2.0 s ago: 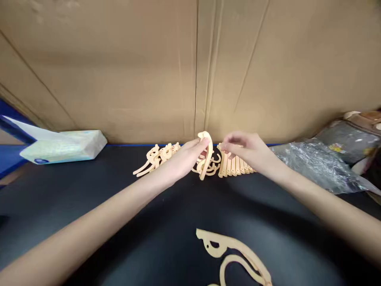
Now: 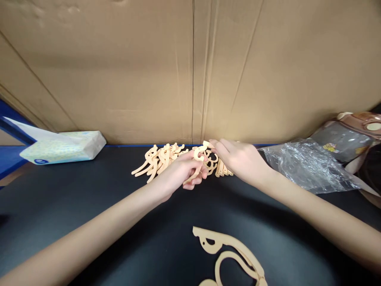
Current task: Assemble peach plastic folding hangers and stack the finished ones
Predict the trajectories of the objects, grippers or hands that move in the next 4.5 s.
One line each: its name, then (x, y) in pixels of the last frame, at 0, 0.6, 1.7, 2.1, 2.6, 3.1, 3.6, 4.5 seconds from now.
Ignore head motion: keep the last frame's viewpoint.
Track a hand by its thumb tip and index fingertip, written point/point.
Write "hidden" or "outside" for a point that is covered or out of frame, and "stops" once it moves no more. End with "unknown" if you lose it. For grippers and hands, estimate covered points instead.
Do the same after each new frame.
peach plastic hanger arm: (210, 145) (213, 146) (222, 159) (221, 159) (220, 160) (219, 156) hidden hidden
peach hanger arm extension: (198, 164) (199, 153) hidden hidden hidden hidden hidden hidden
peach plastic folding hanger: (233, 254) (233, 254) (233, 254) (237, 252) (235, 250) (232, 220) (280, 210) (252, 197)
peach plastic hanger arm: (226, 239) (226, 239) (226, 239) (232, 237) (229, 231) (229, 188) (241, 184) (245, 164)
left hand: (207, 161)/(203, 165) (199, 158)/(196, 167) (206, 250)/(214, 218) (206, 226)/(207, 232) (204, 232)/(204, 224) (213, 179)/(208, 190) (206, 163)/(201, 173) (201, 162)/(199, 168)
right hand: (219, 149)/(213, 148) (212, 141)/(216, 155) (232, 164)/(224, 162) (232, 165)/(223, 161) (232, 164)/(224, 163) (217, 187)/(214, 181) (229, 166)/(227, 180) (246, 155)/(242, 156)

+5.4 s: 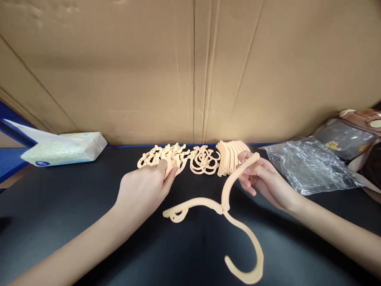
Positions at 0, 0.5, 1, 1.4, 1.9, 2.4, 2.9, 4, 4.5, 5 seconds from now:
peach plastic folding hanger: (223, 211) (200, 179) (195, 207) (203, 215) (187, 221) (193, 219) (206, 220) hidden hidden hidden
peach plastic hanger arm: (235, 176) (229, 163) (220, 179) (221, 188) (245, 139) (230, 158) (230, 157) (235, 154) (231, 156) (231, 155)
left hand: (174, 169)/(160, 180) (213, 176)/(212, 179) (219, 187)/(221, 194) (231, 210)/(218, 225) (209, 178)/(202, 200) (221, 188)/(207, 201) (219, 182)/(209, 198) unknown
right hand: (242, 170)/(246, 168) (237, 169)/(239, 168) (229, 183)/(218, 177) (240, 189)/(226, 191) (244, 141)/(241, 139) (240, 163)/(231, 161) (239, 164)/(232, 162) (229, 144)/(226, 139) (234, 159)/(229, 148) (235, 159)/(230, 149)

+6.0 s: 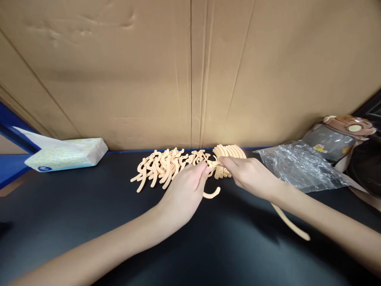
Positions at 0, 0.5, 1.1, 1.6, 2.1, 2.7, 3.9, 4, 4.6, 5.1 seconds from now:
peach plastic folding hanger: (229, 171) (267, 197) (217, 172) (232, 164) (250, 149) (231, 162) hidden hidden hidden hidden
left hand: (209, 167)/(204, 183) (205, 151)/(200, 158) (212, 178)/(215, 184) (203, 169)/(205, 184) (155, 158)/(152, 156) (152, 151)/(148, 147) (208, 222)/(198, 188) (208, 226)/(203, 193) unknown
right hand: (232, 167)/(224, 171) (244, 142)/(243, 150) (236, 173)/(229, 171) (230, 159)/(233, 173) (249, 154)/(242, 152) (237, 166)/(229, 164) (216, 224)/(208, 194) (217, 225)/(208, 194) (222, 237)/(210, 195) unknown

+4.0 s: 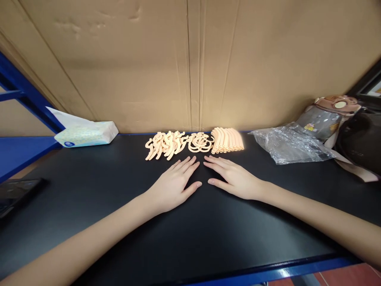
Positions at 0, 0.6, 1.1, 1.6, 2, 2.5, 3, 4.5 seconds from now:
right hand: (208, 183)/(203, 163) (212, 190)/(205, 164) unknown

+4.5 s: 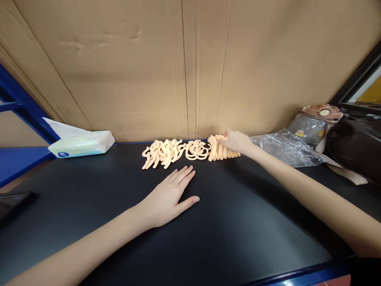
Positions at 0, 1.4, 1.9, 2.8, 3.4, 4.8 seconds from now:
pair of curved peach hanger arms: (224, 143) (211, 186) (207, 186) (206, 192) (204, 197) (205, 206)
right hand: (220, 141)/(225, 138) (216, 187)/(212, 186) (210, 191)/(209, 185) (209, 198)/(206, 191) (211, 204)/(209, 192) (204, 156)/(204, 156)

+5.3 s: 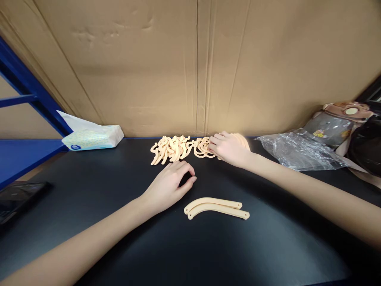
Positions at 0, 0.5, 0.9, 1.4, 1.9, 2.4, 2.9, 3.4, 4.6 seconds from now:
peach plastic hanger hook: (204, 153) (201, 161) (201, 176) (198, 181) (192, 183) stops
peach hanger arm extension: hidden hidden hidden hidden hidden hidden (154, 153) (151, 151) (176, 137)
left hand: (194, 177)/(194, 177) (191, 169)/(192, 170) (197, 179)/(202, 163) (204, 190)/(205, 169) (199, 193)/(198, 172) (197, 188)/(197, 168) (158, 151)/(147, 161) (150, 156)/(145, 161) (171, 152)/(171, 148)
right hand: (210, 148)/(213, 150) (214, 164)/(213, 165) (217, 181)/(216, 183) (214, 186)/(214, 188) (213, 182)/(217, 183) (215, 181)/(216, 182) (216, 181)/(216, 182) (215, 182)/(216, 182) (218, 174)/(215, 165)

